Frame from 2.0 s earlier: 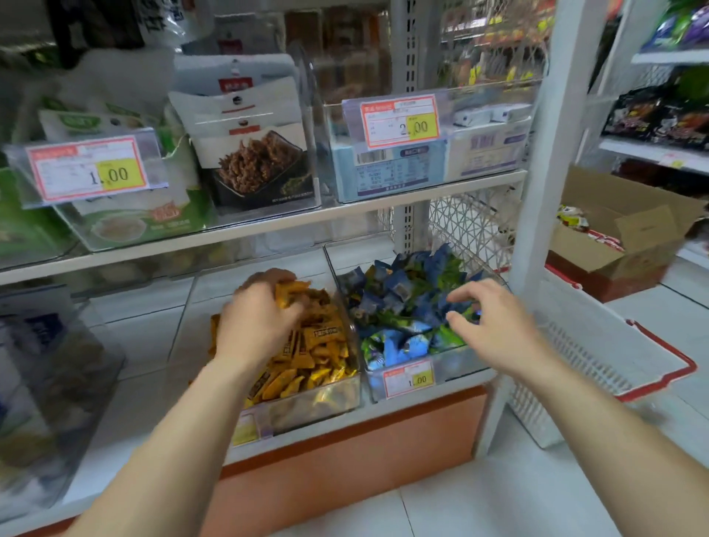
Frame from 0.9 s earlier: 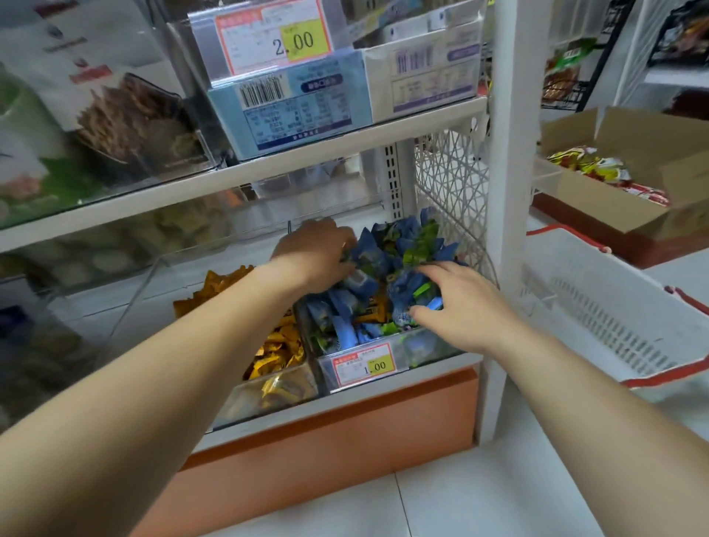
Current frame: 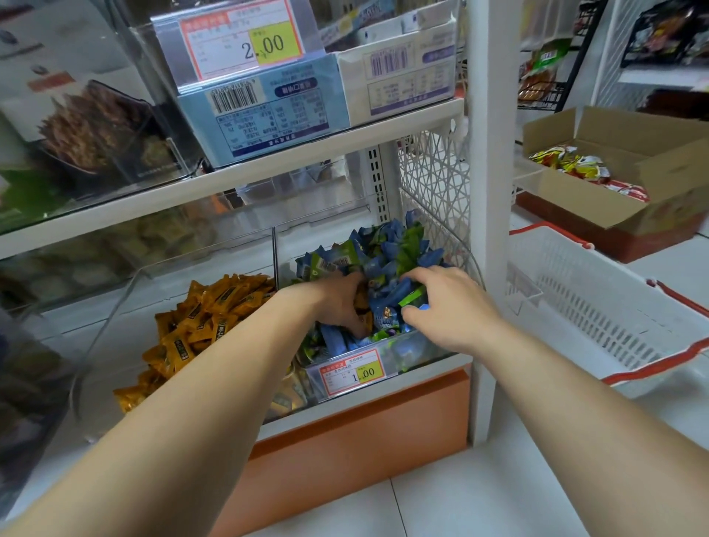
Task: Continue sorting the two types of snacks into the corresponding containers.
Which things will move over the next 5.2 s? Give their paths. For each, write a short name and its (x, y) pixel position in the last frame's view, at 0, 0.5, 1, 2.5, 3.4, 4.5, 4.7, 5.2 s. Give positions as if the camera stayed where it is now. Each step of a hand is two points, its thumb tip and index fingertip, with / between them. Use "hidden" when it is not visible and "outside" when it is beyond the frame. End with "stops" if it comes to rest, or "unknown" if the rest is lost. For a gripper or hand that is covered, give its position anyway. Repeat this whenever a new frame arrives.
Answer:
yellow snack packet: (362, 300) (353, 265) (358, 261) hidden hidden hidden hidden hidden
yellow snack packet: hidden hidden hidden hidden hidden (318, 255) (244, 283) hidden
left hand: (364, 337)/(360, 287) (365, 288)/(351, 279) (366, 227)/(363, 239) (374, 289)/(376, 280) (379, 297)/(378, 264) (331, 252)/(326, 246) (255, 276)/(251, 265) (410, 316)/(390, 274)
right hand: (403, 306)/(402, 271) (401, 302)/(401, 266) (347, 272)/(352, 254) (384, 315)/(378, 270) (410, 276)/(408, 259) (377, 256)/(373, 248) (384, 281)/(381, 265) (402, 310)/(406, 282)

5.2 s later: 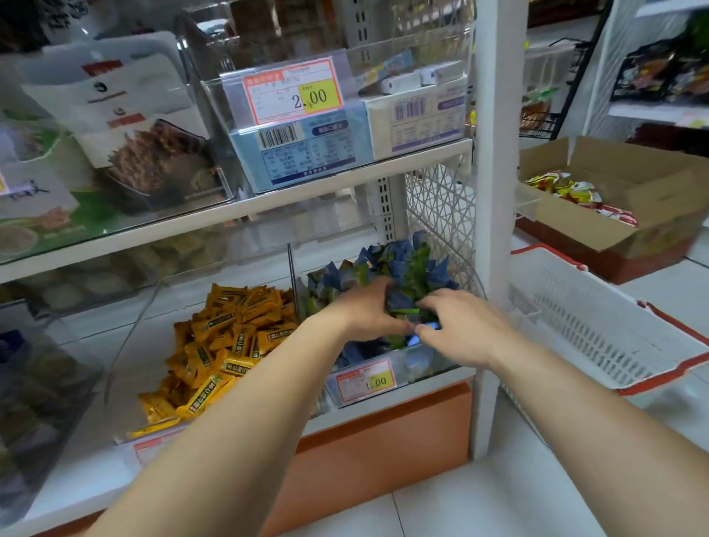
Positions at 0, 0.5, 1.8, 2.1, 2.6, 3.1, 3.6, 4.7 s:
bunch of yellow snack packets: hidden hidden (365, 302) (404, 274) (416, 311) (415, 311) (414, 314) (424, 304)
left hand: (419, 330)/(400, 290) (405, 339)/(402, 324) (364, 304)/(367, 291) (393, 270)/(392, 261) (381, 339)/(382, 322) (368, 260)/(371, 247) (351, 311)/(357, 305) (415, 269)/(414, 275)
right hand: (411, 323)/(415, 298) (415, 319)/(399, 285) (402, 299)/(399, 274) (403, 262)/(400, 272) (413, 300)/(413, 301) (413, 297)/(416, 300) (413, 299)/(412, 301) (410, 256)/(400, 275)

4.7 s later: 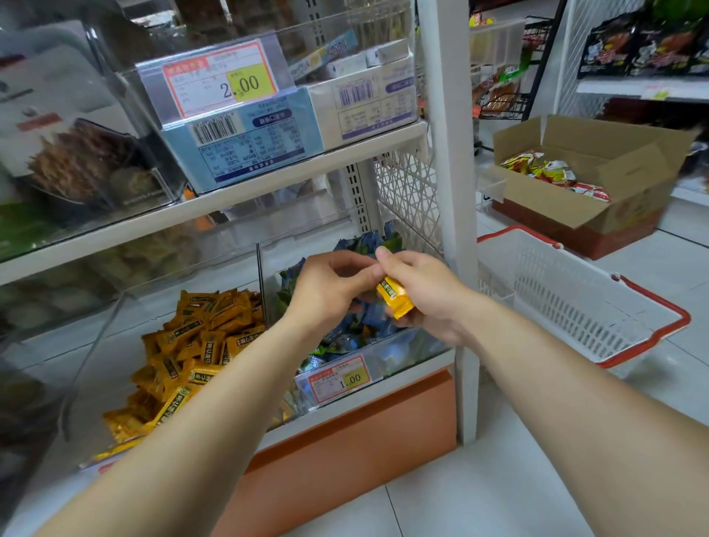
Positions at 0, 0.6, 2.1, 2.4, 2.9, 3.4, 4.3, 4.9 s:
bunch of yellow snack packets: (393, 296) (411, 277) (426, 275) (422, 276) (420, 282) (408, 273) (225, 286) hidden
yellow snack packet: hidden hidden hidden hidden hidden (354, 288) (180, 300) hidden
left hand: (381, 261)/(380, 267) (370, 334)/(366, 318) (366, 312)/(366, 294) (328, 288)/(330, 276) (360, 329)/(357, 319) (355, 254)/(353, 263) (190, 310)/(181, 285) (284, 312)/(289, 290)
right hand: (375, 248)/(368, 268) (384, 288)/(400, 270) (397, 294)/(423, 279) (395, 295)/(421, 283) (393, 302)/(418, 286) (375, 284)/(397, 273) (199, 297)/(212, 261) (339, 293)/(344, 254)

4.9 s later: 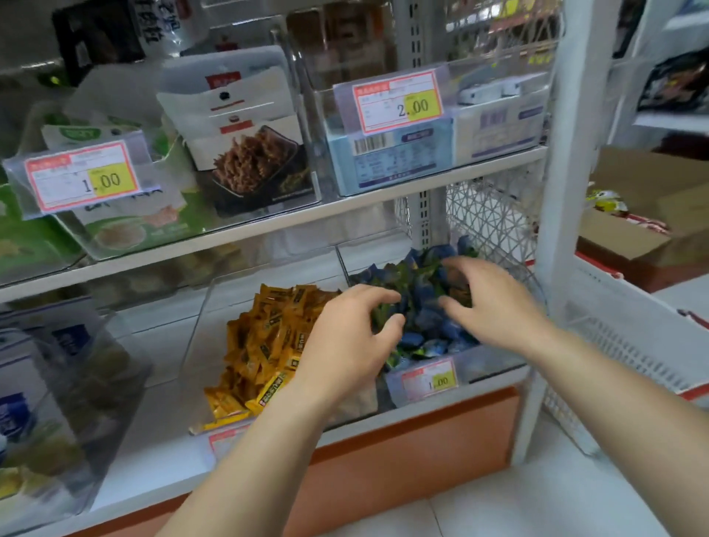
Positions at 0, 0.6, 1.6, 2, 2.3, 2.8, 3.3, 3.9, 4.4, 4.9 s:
yellow snack packet: hidden (459, 293) (537, 294) (535, 310) (536, 309) (528, 315) (517, 313) (514, 318) (513, 312) (498, 306)
left hand: (400, 310)/(400, 290) (466, 295)/(458, 286) (506, 362)/(499, 337) (484, 386)/(434, 369) (505, 387)/(465, 366) (505, 380)/(486, 330) (503, 378)/(480, 340) (506, 376)/(493, 364) (508, 361)/(491, 354) (507, 344)/(470, 339)
right hand: (437, 298)/(440, 263) (495, 323)/(490, 309) (535, 294)/(539, 287) (533, 308)/(536, 305) (533, 305)/(536, 301) (524, 312)/(529, 309) (510, 310)/(519, 308) (506, 312)/(516, 308) (507, 310)/(516, 306) (496, 300)/(493, 293)

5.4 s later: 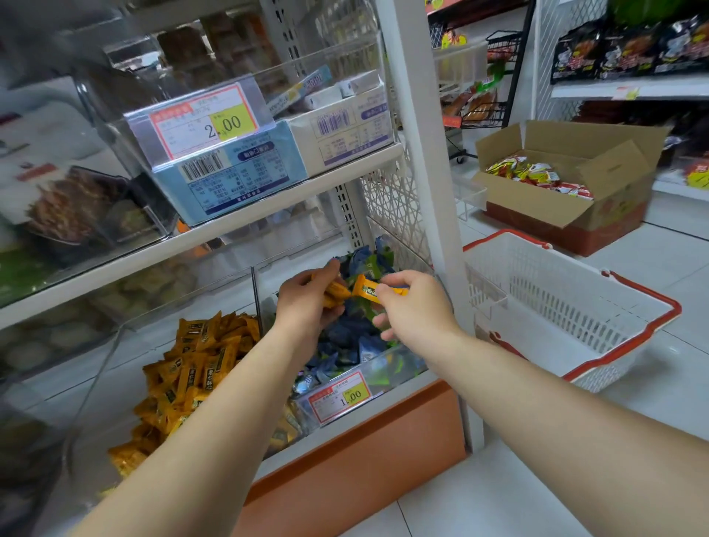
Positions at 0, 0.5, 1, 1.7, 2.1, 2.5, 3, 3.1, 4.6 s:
yellow snack packet: (374, 291) (254, 303) hidden hidden hidden hidden hidden hidden hidden
yellow snack packet: (337, 292) (240, 303) hidden hidden hidden hidden hidden hidden hidden
yellow snack packet: hidden hidden hidden hidden hidden hidden hidden (370, 340) (399, 313)
left hand: (334, 260)/(341, 281) (280, 283)/(261, 283) (235, 314)/(221, 288) (386, 342)/(390, 340) (388, 353)/(392, 344) (368, 351)/(383, 349) (373, 354)/(379, 358) (373, 325)/(375, 327) (377, 415)/(376, 376)
right hand: (378, 282)/(379, 275) (277, 312)/(283, 295) (324, 338)/(325, 324) (401, 333)/(396, 336) (401, 331)/(395, 340) (400, 332)/(393, 340) (399, 334)/(393, 340) (397, 333)/(393, 338) (395, 323)/(411, 329)

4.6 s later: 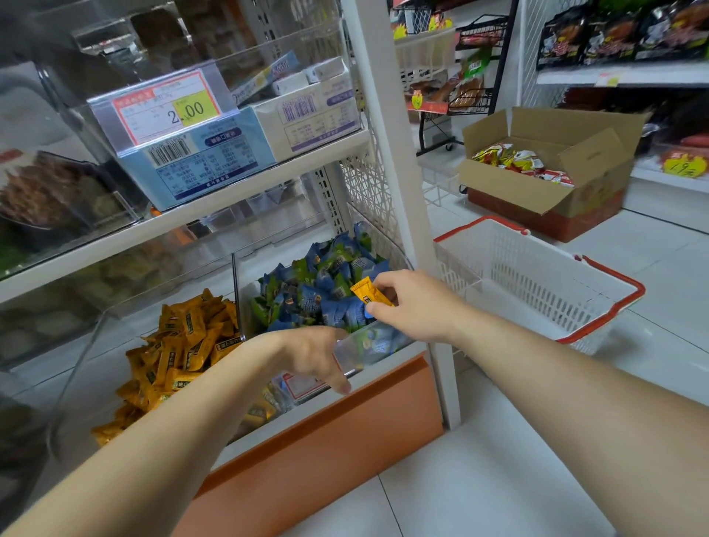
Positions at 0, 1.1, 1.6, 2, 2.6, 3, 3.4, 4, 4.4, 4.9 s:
yellow snack packet: (371, 295) (267, 324) hidden hidden hidden hidden hidden hidden hidden hidden
yellow snack packet: hidden hidden hidden hidden hidden (286, 358) (286, 358) (286, 358) (288, 359) (272, 350)
left hand: (351, 391)/(352, 356) (277, 318)/(271, 295) (162, 330)/(135, 298) (265, 347)/(241, 314) (263, 351)/(252, 321) (262, 352)/(242, 310) stops
right hand: (367, 304)/(382, 310) (288, 321)/(292, 314) (271, 334)/(265, 321) (275, 363)/(257, 355) (298, 327)/(306, 337) (301, 348)/(329, 357) (274, 347)/(268, 354) (325, 354)/(308, 341) (311, 373)/(316, 357) (287, 339)/(291, 333)

